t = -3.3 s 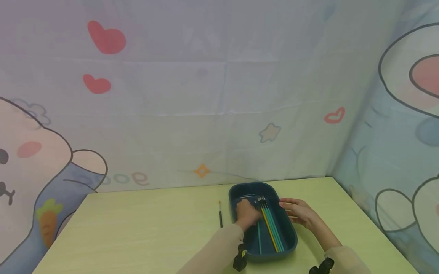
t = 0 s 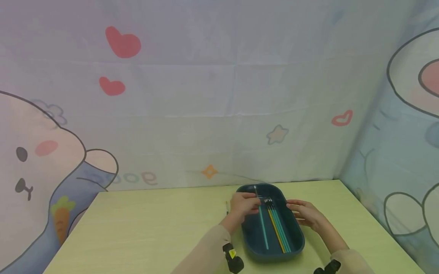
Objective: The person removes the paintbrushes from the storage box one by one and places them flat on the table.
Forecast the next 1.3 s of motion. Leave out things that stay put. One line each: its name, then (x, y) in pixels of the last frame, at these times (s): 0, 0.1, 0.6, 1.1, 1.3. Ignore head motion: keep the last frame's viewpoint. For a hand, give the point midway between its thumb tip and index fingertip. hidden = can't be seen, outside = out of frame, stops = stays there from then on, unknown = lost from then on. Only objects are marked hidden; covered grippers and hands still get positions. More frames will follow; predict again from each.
teal paintbrush: (261, 217) (261, 217) (256, 218) (251, 220) (249, 221)
left hand: (254, 194) (253, 194) (249, 195) (245, 198) (244, 198)

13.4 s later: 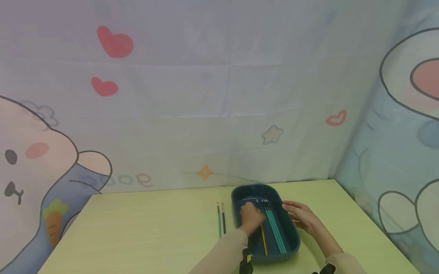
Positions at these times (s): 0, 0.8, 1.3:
yellow paintbrush: (263, 228) (264, 223) (265, 219)
left hand: (255, 211) (258, 206) (259, 200)

